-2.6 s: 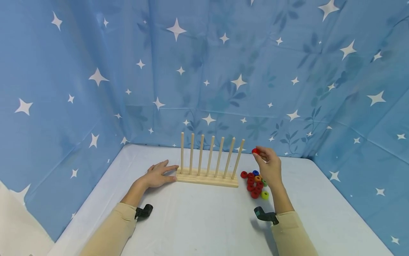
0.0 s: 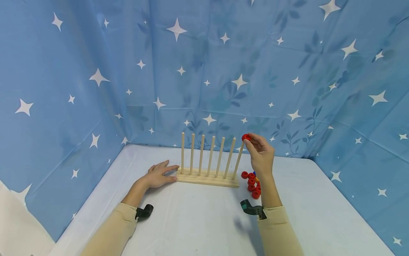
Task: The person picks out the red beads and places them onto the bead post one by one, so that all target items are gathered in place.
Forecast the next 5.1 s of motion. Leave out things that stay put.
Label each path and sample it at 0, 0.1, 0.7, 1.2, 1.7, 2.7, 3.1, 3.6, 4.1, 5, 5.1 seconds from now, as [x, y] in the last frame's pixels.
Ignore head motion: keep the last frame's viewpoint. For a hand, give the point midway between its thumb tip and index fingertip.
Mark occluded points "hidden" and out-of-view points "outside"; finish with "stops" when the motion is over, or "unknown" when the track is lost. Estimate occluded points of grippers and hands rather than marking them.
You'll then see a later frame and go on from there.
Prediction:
red bead: [246, 138] [245, 138] [244, 137] [239, 134] [220, 132] [197, 130] [194, 130] [188, 128] [184, 131] stops
right hand: [250, 138] [250, 138] [249, 137] [243, 134] [223, 132] [198, 130] [194, 129] [188, 129] [184, 131] stops

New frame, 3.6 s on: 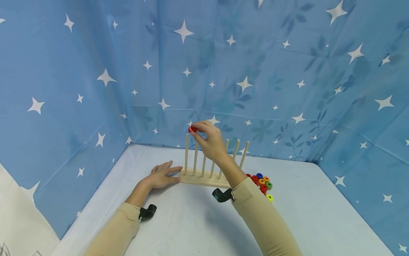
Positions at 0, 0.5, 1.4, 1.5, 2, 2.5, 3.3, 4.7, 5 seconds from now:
red bead: [192, 129] [188, 132] [188, 133] [188, 133] [187, 136] [187, 138] [185, 173] stops
right hand: [193, 130] [189, 132] [188, 133] [188, 133] [188, 136] [188, 137] [194, 135] [219, 146] [229, 143]

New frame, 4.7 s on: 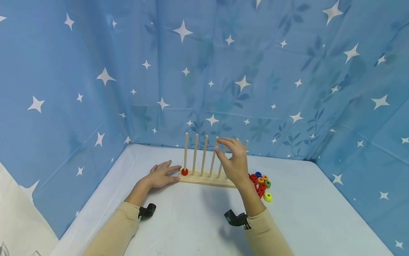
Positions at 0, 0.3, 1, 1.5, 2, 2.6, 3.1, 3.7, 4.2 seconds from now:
right hand: [218, 145] [228, 141] [252, 138] [257, 141] [256, 150] [251, 158] [250, 164] [248, 172] [248, 175]

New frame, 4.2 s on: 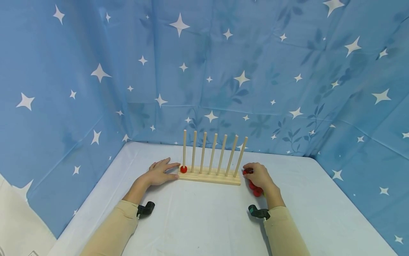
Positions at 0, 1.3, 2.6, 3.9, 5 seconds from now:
red bead: [245, 172] [255, 149] [255, 134] [223, 138] [203, 137]
right hand: [247, 172] [257, 147] [258, 133] [224, 138] [203, 136]

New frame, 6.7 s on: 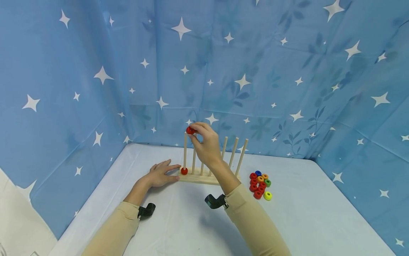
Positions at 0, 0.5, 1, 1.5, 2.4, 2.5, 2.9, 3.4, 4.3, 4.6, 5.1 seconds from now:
red bead: [190, 131] [188, 131] [187, 132] [186, 132] [186, 134] [186, 134] [186, 134] [185, 158] [184, 167] stops
right hand: [192, 130] [189, 131] [188, 131] [186, 132] [186, 134] [185, 135] [185, 135] [186, 134] [188, 130] [193, 132] [200, 139]

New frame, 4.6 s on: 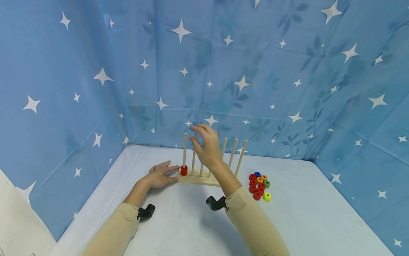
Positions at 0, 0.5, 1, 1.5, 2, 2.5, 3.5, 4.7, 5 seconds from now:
right hand: [193, 133] [200, 140] [206, 145] [211, 145] [221, 142] [234, 139] [253, 139] [252, 150] [252, 154]

